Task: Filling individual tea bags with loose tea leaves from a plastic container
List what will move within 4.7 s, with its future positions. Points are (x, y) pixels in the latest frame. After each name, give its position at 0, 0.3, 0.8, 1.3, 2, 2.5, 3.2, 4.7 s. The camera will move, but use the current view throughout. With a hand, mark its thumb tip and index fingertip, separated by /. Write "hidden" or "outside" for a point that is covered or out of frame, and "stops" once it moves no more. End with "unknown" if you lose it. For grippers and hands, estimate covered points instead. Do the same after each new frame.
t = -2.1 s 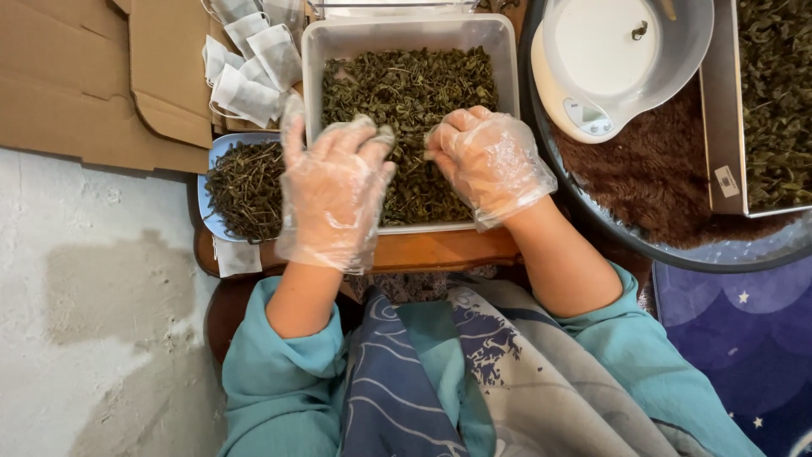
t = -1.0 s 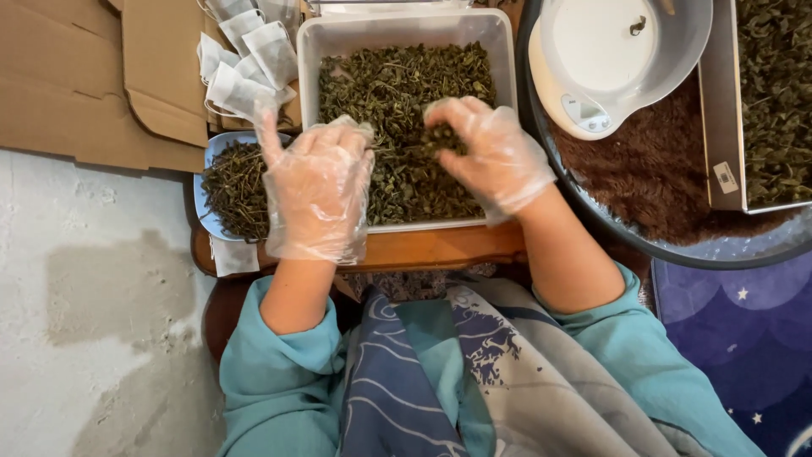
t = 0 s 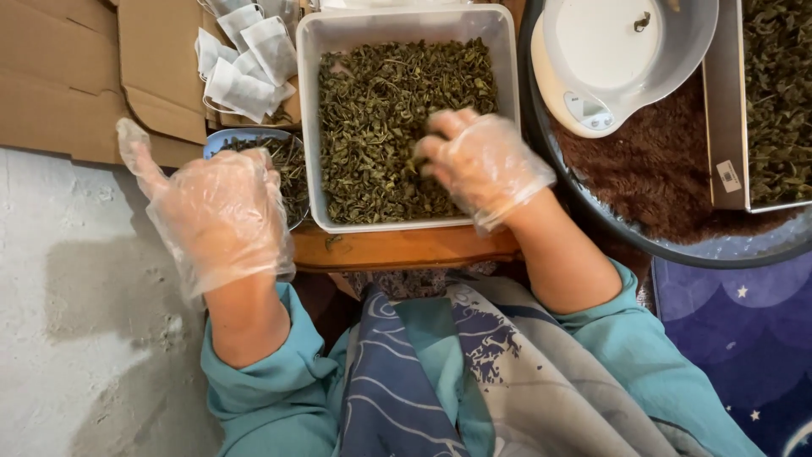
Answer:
left hand: (257, 163)/(260, 199) (307, 155)/(272, 128) (322, 143)/(290, 160) (315, 136)/(292, 144) (362, 135)/(356, 126) (393, 158)/(385, 142) (386, 157)/(382, 150) (410, 155)/(401, 139)
right hand: (433, 161)/(417, 150) (441, 132)/(448, 114) (370, 92)/(403, 25) (400, 118)/(367, 81) (434, 144)/(433, 142) (438, 175)/(450, 167) (424, 155)/(423, 136) (416, 155)/(414, 157)

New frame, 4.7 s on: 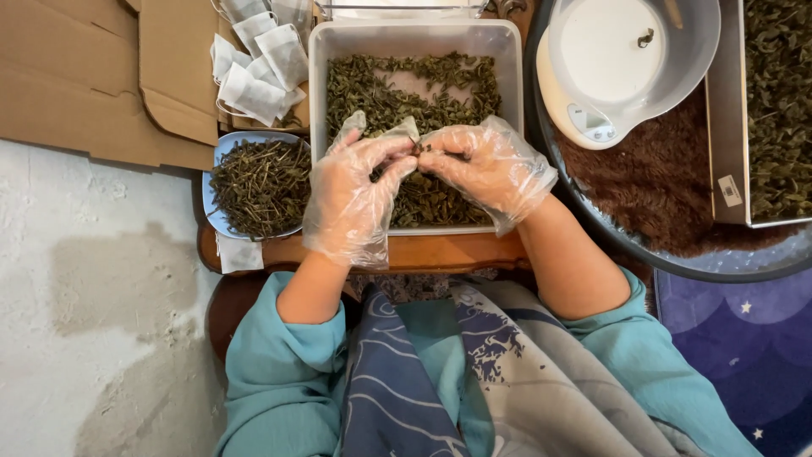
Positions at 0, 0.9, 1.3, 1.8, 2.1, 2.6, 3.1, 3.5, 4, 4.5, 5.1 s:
loose dried tea leaves: (411, 124) (411, 124) (411, 124) (411, 124) (410, 142) (420, 126) stops
thin tea stem: (416, 149) (385, 142) hidden hidden hidden hidden hidden hidden hidden hidden hidden
thin tea stem: hidden hidden hidden hidden hidden hidden (411, 164) (413, 158) (418, 157) (416, 157) (384, 146)
left hand: (414, 162)/(405, 146) (386, 143)/(381, 133) (180, 150)/(200, 132) (356, 180)/(379, 159) (373, 163)/(376, 161) (366, 142)/(368, 150) (375, 152)/(378, 148) (409, 159)/(401, 155) (421, 165)/(408, 155) (417, 162)/(407, 151) (374, 150)/(369, 147)
right hand: (419, 162)/(417, 164) (420, 141)/(424, 146) (433, 150)/(432, 143) (429, 197)/(427, 179) (426, 201)/(422, 182) (419, 169)/(426, 164) (423, 171)/(428, 165) (418, 163)/(413, 154) (423, 167)/(421, 157) (416, 154)/(413, 148) (444, 133)/(438, 114)

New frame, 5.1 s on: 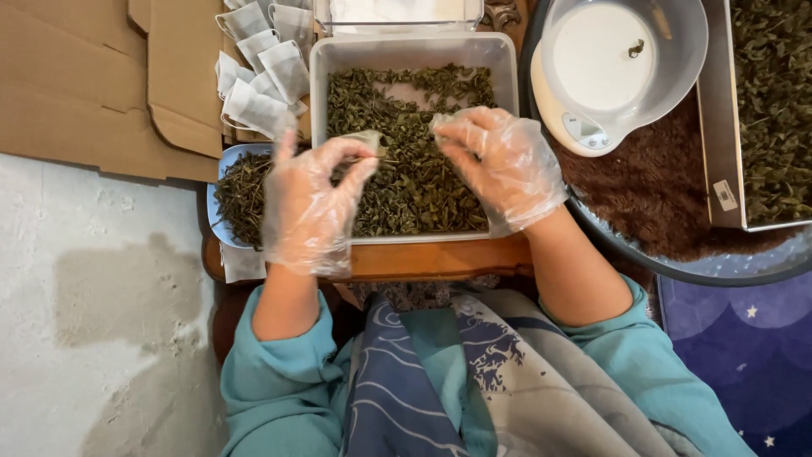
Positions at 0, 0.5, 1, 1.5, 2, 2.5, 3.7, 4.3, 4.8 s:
left hand: (374, 163)/(369, 160) (286, 186)/(271, 179) (368, 158)/(358, 153) (426, 174)/(413, 173) (258, 184)/(256, 203) (381, 164)/(374, 169) (413, 184)/(403, 179) (203, 211)/(227, 233) (359, 187)/(346, 186)
right hand: (441, 145)/(436, 127) (441, 147)/(438, 127) (439, 166)/(446, 159) (426, 170)/(427, 165) (427, 171)/(435, 164) (415, 170)/(423, 168) (410, 190)/(409, 180) (425, 179)/(422, 177) (432, 171)/(421, 156)

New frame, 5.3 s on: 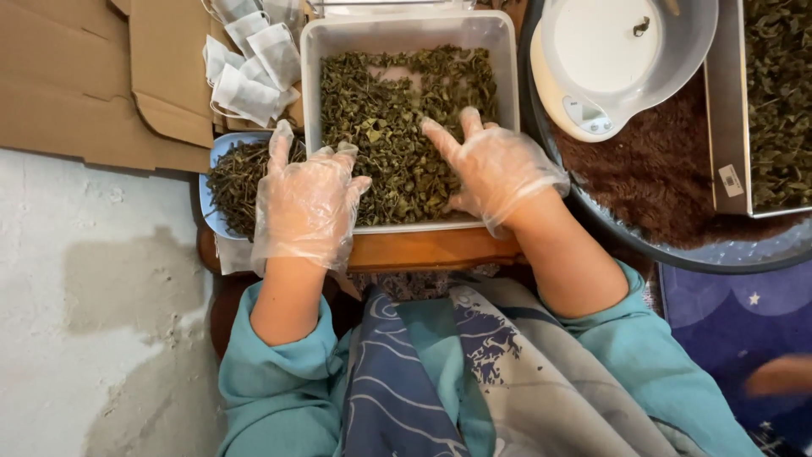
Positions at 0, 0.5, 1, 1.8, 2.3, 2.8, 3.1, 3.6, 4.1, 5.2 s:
left hand: (370, 180)/(350, 167) (353, 167)/(333, 149) (353, 146)/(346, 134) (349, 138)/(339, 128) (350, 144)/(341, 125) (355, 144)/(347, 127) (348, 141)/(337, 131) (358, 146)/(348, 144) (394, 151)/(385, 149) (280, 165)/(274, 149)
right hand: (454, 206)/(428, 121) (424, 171)/(402, 106) (443, 130)/(444, 131) (437, 134)/(441, 135) (432, 165)/(422, 148) (442, 140)/(443, 142) (436, 163)/(437, 157) (437, 154)/(440, 145) (420, 148)/(408, 132) (425, 177)/(409, 166)

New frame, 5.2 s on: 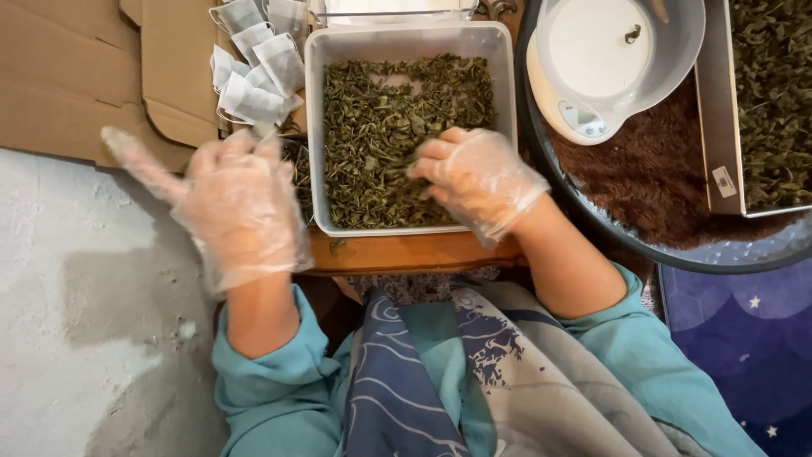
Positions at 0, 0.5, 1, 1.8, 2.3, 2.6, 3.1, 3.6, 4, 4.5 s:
left hand: (283, 168)/(278, 152) (295, 160)/(319, 175) (352, 158)/(351, 161) (375, 177)/(371, 130) (401, 158)/(394, 156) (411, 169)/(401, 166) (252, 176)/(231, 159) (381, 163)/(379, 178) (366, 167)/(379, 177) (370, 192)/(380, 204)
right hand: (425, 180)/(409, 169) (421, 160)/(413, 127) (417, 163)/(413, 144) (414, 153)/(410, 151) (407, 150)/(398, 138) (395, 167)/(400, 175) (422, 167)/(408, 156) (417, 152)/(420, 147) stops

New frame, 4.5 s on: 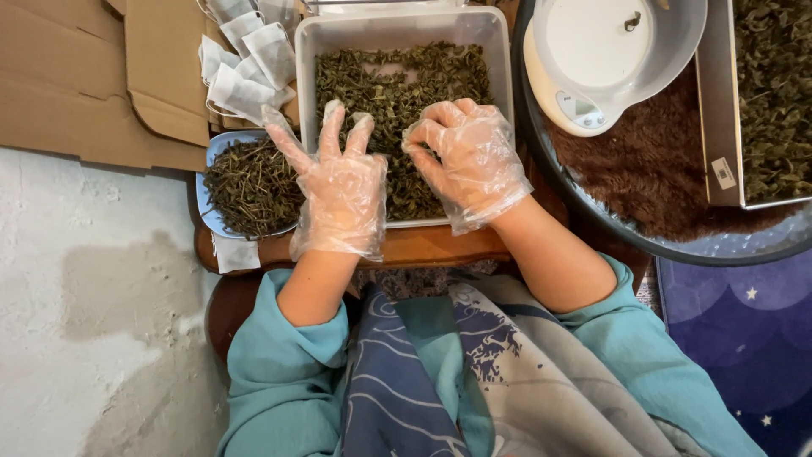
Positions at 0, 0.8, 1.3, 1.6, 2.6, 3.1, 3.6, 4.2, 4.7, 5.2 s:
loose dried tea leaves: (396, 132) (396, 132) (396, 132) (396, 132) (396, 132) (396, 132) (396, 132) (393, 150) stops
thin tea stem: hidden (399, 149) (398, 151) (394, 160) (382, 143) hidden hidden hidden hidden hidden
left hand: (366, 187)/(377, 200) (403, 161)/(391, 154) (409, 164)/(399, 157) (404, 160)/(397, 152) (377, 147)/(387, 142) (282, 179)/(246, 148) (326, 150)/(294, 121) (294, 156)/(290, 111) (304, 152)/(294, 115) (305, 131)/(311, 105)
right hand: (411, 145)/(415, 140) (406, 142)/(403, 147) (405, 155)/(401, 150) (404, 162)/(399, 159) (399, 157)/(400, 162) (428, 130)/(424, 122) (472, 173)/(446, 102) (318, 106)/(340, 45) (361, 81)/(328, 66) (401, 109)/(394, 106)

